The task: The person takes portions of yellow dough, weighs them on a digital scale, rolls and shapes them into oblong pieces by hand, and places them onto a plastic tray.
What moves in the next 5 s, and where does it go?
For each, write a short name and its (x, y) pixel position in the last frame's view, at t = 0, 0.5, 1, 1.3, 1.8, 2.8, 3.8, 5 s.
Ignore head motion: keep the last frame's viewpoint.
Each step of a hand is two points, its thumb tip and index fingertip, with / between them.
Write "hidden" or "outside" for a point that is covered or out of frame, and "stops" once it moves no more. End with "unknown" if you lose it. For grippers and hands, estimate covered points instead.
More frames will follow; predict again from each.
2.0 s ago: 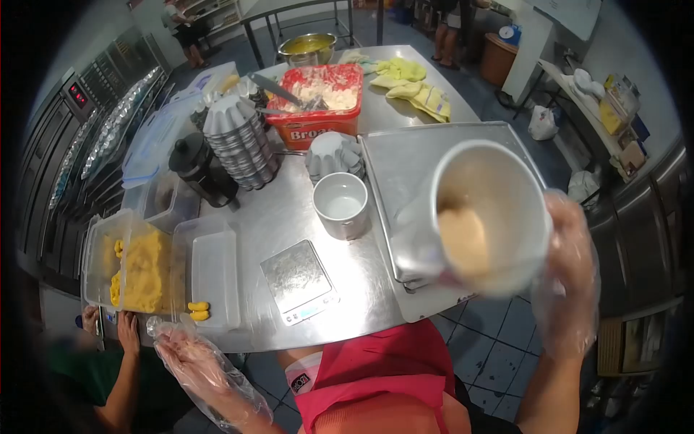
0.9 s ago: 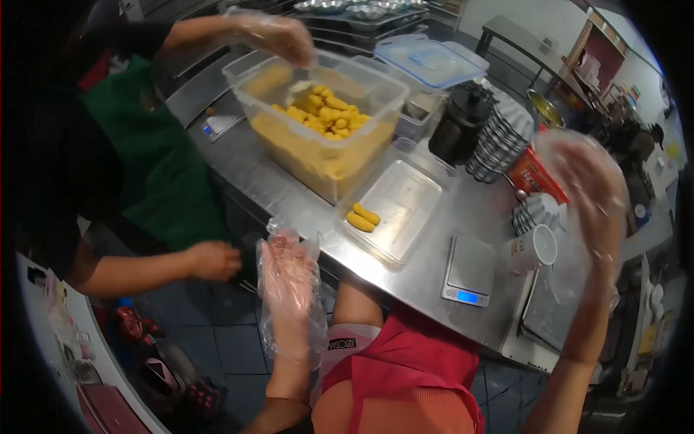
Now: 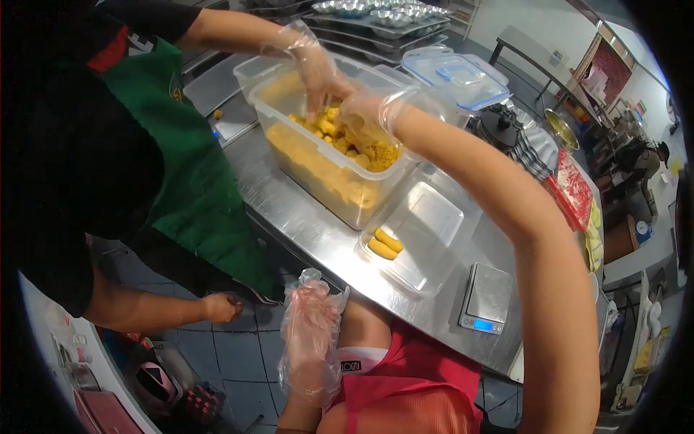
oblong yellow dough piece: hidden (379, 83) (478, 283) (503, 293) (518, 289) (526, 295) (577, 297) (576, 331)
handful of yellow dough pieces: hidden (382, 91) (454, 296) (493, 297) (473, 297) (455, 308) (472, 317) (411, 239)
left hand: (290, 291)/(307, 290) (318, 301)/(345, 285) (448, 272)/(459, 251) (503, 291)/(501, 262) (472, 284)/(476, 266) (443, 278)/(463, 287) (480, 301)/(473, 286) (413, 243)/(414, 239)
right hand: (353, 130)/(349, 121) (406, 99)/(392, 76) (491, 298)/(492, 263) (498, 309)/(508, 281) (535, 287)/(513, 269) (535, 280)/(517, 282) (577, 302)/(568, 284) (574, 336)/(574, 316)

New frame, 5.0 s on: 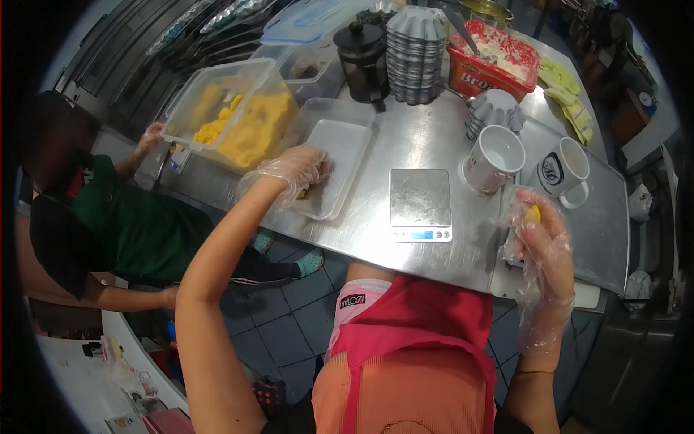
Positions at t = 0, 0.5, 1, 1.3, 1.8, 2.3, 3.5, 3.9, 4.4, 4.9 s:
oblong yellow dough piece: (532, 216) (521, 213) (437, 174) (411, 189) (401, 192) (391, 194) (388, 218) (420, 186) (410, 202) (404, 203)
left hand: (317, 176)/(318, 173) (234, 93)/(234, 81) (378, 157)/(415, 147) (376, 167)/(418, 154) (385, 179)/(418, 165) (366, 183)/(389, 193) (357, 183)/(395, 159) (332, 186)/(368, 158) (299, 190)/(326, 164) (281, 203)/(310, 182)
right hand: (528, 223)/(522, 195) (516, 221)/(509, 193) (460, 166)/(441, 154) (455, 190)/(442, 157) (401, 255)/(392, 209) (447, 243)/(453, 176) (423, 233)/(412, 203) (425, 201)/(423, 179) (463, 191)/(457, 175) (423, 205)/(416, 191)

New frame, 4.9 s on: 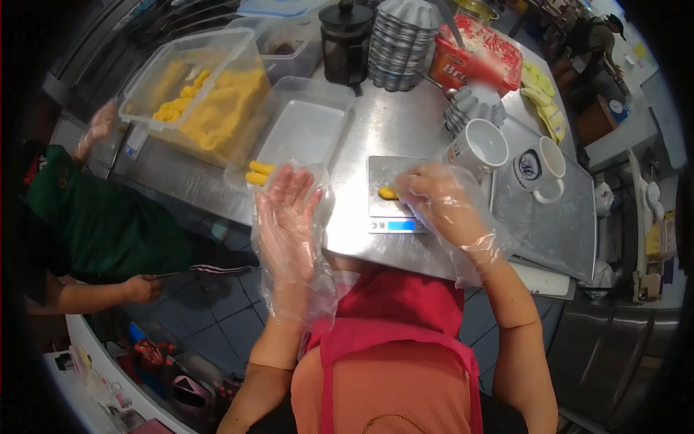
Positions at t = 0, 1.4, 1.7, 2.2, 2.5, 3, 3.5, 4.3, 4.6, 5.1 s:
oblong yellow dough piece: (390, 193) (270, 152) stops
oblong yellow dough piece: hidden hidden hidden hidden (160, 126) (254, 157) (339, 188) (379, 165) (395, 186) (400, 191)
left hand: (256, 191)/(288, 167) (170, 260)/(185, 239) (173, 256)/(186, 238) (176, 257)/(187, 239) (178, 237)/(197, 202) (254, 204)/(286, 156) (327, 180)/(365, 158) (289, 173)/(327, 142) (223, 194)/(255, 155) (159, 241)/(168, 206)
right hand: (409, 195)/(403, 181) (199, 92)/(196, 88) (218, 91)/(216, 86) (179, 81)/(177, 78) (143, 129)/(148, 115) (307, 262)/(286, 202) (357, 264)/(343, 182) (385, 174)/(378, 160) (397, 196)/(399, 182) (215, 69)/(214, 63)

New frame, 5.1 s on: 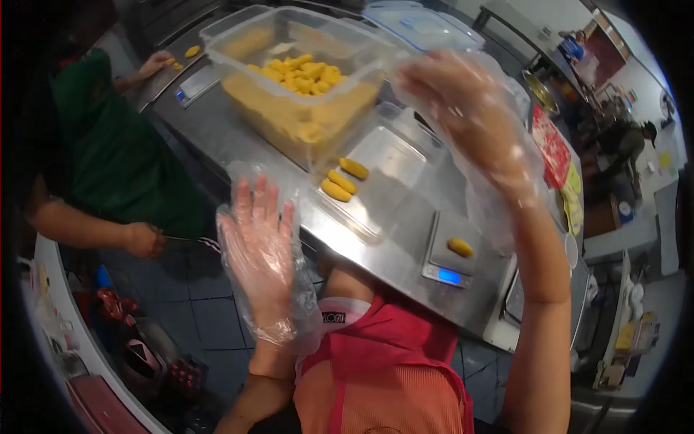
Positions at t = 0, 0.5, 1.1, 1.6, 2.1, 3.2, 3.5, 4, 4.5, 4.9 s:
oblong yellow dough piece: hidden hidden (304, 74) (311, 39) (308, 9) (339, 6) (304, 27) hidden hidden hidden
right hand: (415, 85)/(411, 76) (308, 98)/(303, 98) (304, 63)/(315, 68) (316, 24)/(315, 35) outside/(324, 8) outside/(352, 2) outside (449, 40)/(443, 25) (373, 215)/(370, 141) (382, 254)/(388, 155)

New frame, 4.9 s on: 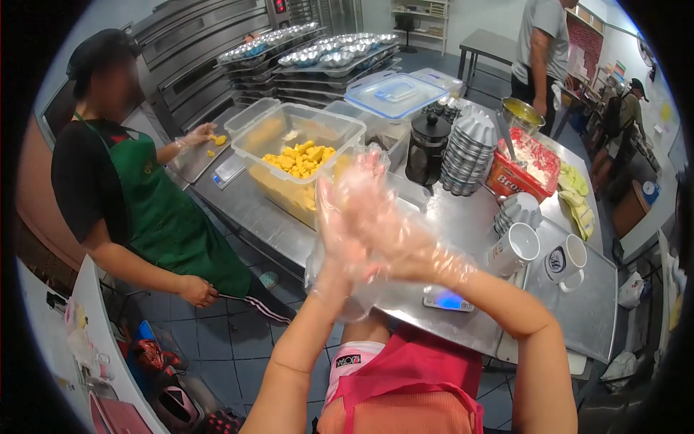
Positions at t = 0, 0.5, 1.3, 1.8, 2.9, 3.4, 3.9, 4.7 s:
oblong yellow dough piece: (454, 275) (454, 275) (454, 275) (457, 275) (357, 222) stops
oblong yellow dough piece: hidden (385, 216) (460, 248) (503, 225) (467, 261) (456, 260) (456, 260) (403, 223)
left hand: (324, 180)/(369, 159) (328, 194)/(372, 167) (277, 237)/(316, 199) (460, 280)/(463, 267) (378, 205)/(378, 211) (375, 210)/(384, 200) (383, 228)/(391, 215) (332, 215)/(339, 201)
right hand: (361, 277)/(352, 208) (418, 212)/(417, 190) (463, 257)/(461, 243) (505, 237)/(507, 217) (470, 272)/(469, 257) (490, 247)/(488, 241) (476, 250)/(475, 243) (414, 232)/(414, 223)

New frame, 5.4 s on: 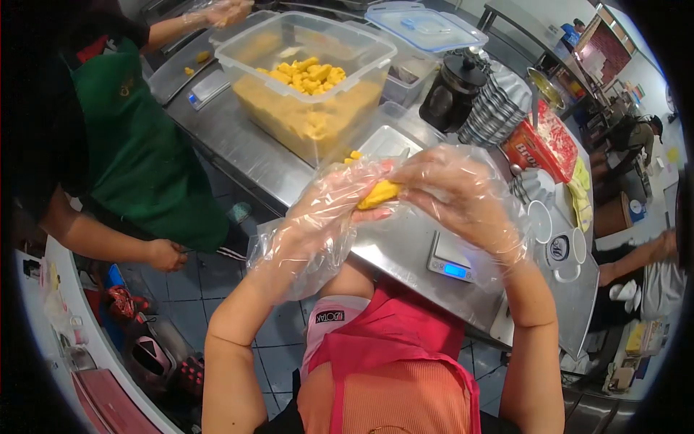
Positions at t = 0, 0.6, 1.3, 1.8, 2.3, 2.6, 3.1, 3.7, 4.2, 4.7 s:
oblong yellow dough piece: (378, 194) (352, 187) (349, 188) (355, 187) (355, 188) (356, 163) (346, 162) (382, 157) (399, 123) (390, 127)
left hand: (370, 176)/(384, 163) (334, 175)/(361, 167) (335, 172)/(353, 161) (338, 171)/(355, 159) (332, 159)/(361, 145) (334, 155)/(364, 139) (327, 156)/(353, 125) (350, 190)/(366, 128) (204, 197)/(256, 127) (171, 211)/(217, 158)
right hand: (406, 199)/(400, 174) (392, 2)/outside (394, 175)/(385, 152) (391, 196)/(372, 159) (381, 199)/(362, 149) (382, 194)/(374, 136) (446, 180)/(438, 144) (386, 190)/(381, 149) (399, 135)/(402, 118) (389, 128)/(395, 125)

